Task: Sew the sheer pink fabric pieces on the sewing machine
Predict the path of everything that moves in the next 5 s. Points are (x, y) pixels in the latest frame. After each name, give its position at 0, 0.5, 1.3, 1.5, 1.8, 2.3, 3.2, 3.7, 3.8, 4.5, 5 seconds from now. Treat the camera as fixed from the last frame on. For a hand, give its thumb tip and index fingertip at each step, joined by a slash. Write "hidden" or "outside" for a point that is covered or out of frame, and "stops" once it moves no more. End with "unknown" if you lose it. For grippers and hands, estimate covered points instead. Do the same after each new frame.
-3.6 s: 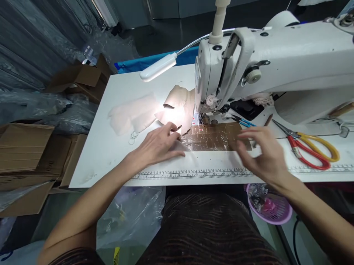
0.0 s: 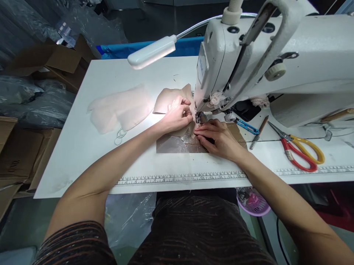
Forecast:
beige fabric piece: (171, 100) (171, 98) (179, 87) (179, 89) stops
sheer pink fabric piece: (181, 137) (181, 136) (179, 131) (179, 131) (178, 136) (182, 137) (187, 131) (188, 131) (188, 131) (189, 136) (186, 135)
left hand: (189, 117)/(187, 120) (188, 114)/(187, 118) (189, 116)/(190, 111) unknown
right hand: (199, 138)/(194, 137) (199, 138)/(193, 133) (206, 136)/(199, 131) (206, 135)/(199, 132) (205, 138)/(198, 139) (198, 138)/(198, 141) (201, 135)/(198, 137) (201, 133)/(203, 134) (199, 136)/(201, 138) (210, 138)/(208, 134) (190, 160)/(191, 165)

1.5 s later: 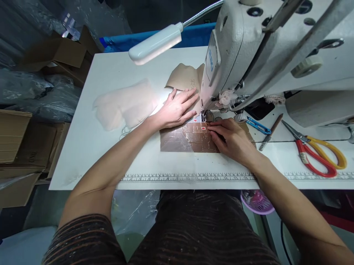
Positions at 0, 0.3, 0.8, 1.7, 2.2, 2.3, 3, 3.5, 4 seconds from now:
sheer pink fabric piece: (184, 130) (183, 134) (186, 136) (192, 130) (193, 129) (193, 131) (194, 136) (190, 134) (195, 137)
right hand: (212, 134)/(205, 130) (210, 137)/(203, 138) (203, 137)/(203, 140) (206, 134)/(204, 136) (207, 133)/(209, 133) (205, 137)/(206, 138) (216, 138)/(214, 133) (195, 162)/(196, 166) (211, 135)/(210, 144)

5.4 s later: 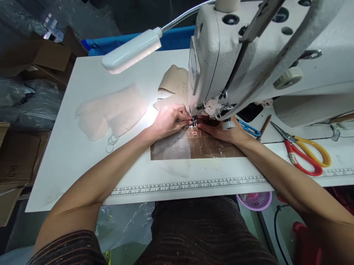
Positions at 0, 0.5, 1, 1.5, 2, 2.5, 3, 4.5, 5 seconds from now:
beige fabric piece: (174, 87) (174, 87) (174, 87) (174, 87) (174, 87) (174, 87) (176, 88) (180, 92) (180, 92)
sheer pink fabric piece: (179, 138) (178, 140) (177, 144) (179, 141) (181, 142) (181, 145) (179, 139) (185, 136) (185, 134)
left hand: (192, 123)/(191, 125) (190, 123)/(191, 126) (174, 129)/(172, 129) (183, 152)/(183, 146) (182, 152)/(184, 145) (177, 151)/(178, 143) (180, 119)/(180, 117) (185, 162)/(184, 164) (188, 165)/(191, 162)
right hand: (199, 126)/(200, 121) (197, 127)/(199, 122) (273, 134)/(280, 139) (192, 157)/(185, 155) (243, 203)/(236, 205) (215, 160)/(206, 154) (198, 148)/(189, 144) (205, 140)/(194, 137) (204, 140)/(193, 138)

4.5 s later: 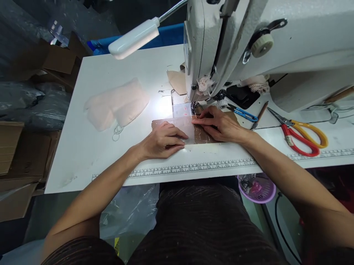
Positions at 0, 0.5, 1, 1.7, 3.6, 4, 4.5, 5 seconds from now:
right hand: (203, 126)/(192, 124) (202, 126)/(192, 125) (203, 126)/(192, 125) (203, 126)/(191, 126) (198, 128)/(189, 129) (203, 122)/(192, 122) (201, 134)/(192, 136) (201, 134)/(191, 135)

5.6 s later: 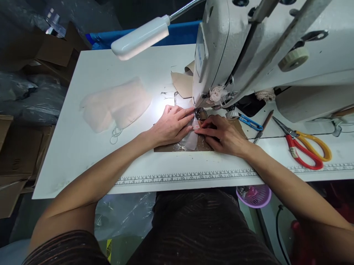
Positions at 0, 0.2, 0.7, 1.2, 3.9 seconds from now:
sheer pink fabric piece: (189, 127) (189, 128) (188, 127) (188, 126) (188, 116)
left hand: (191, 128)/(195, 119) (191, 128)/(195, 119) (191, 129)/(196, 120) (192, 129)/(195, 120) (191, 135)/(191, 136)
right hand: (205, 137)/(195, 135) (205, 137)/(195, 135) (205, 137)/(195, 135) (205, 137)/(195, 136) (243, 143)/(225, 140)

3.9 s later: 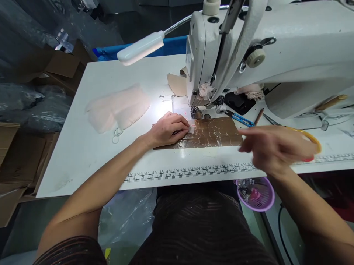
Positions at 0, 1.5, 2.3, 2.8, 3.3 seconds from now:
sheer pink fabric piece: (184, 115) (183, 114) (183, 111) (182, 108) (182, 106)
left hand: (188, 132)/(187, 134) (186, 141)/(188, 138) (186, 135)/(191, 127) (187, 133)/(189, 122) (187, 129)/(189, 118)
right hand: (232, 134)/(217, 133) (202, 129)/(191, 127) (201, 129)/(193, 124) (201, 127)/(193, 120) (205, 117)/(202, 118)

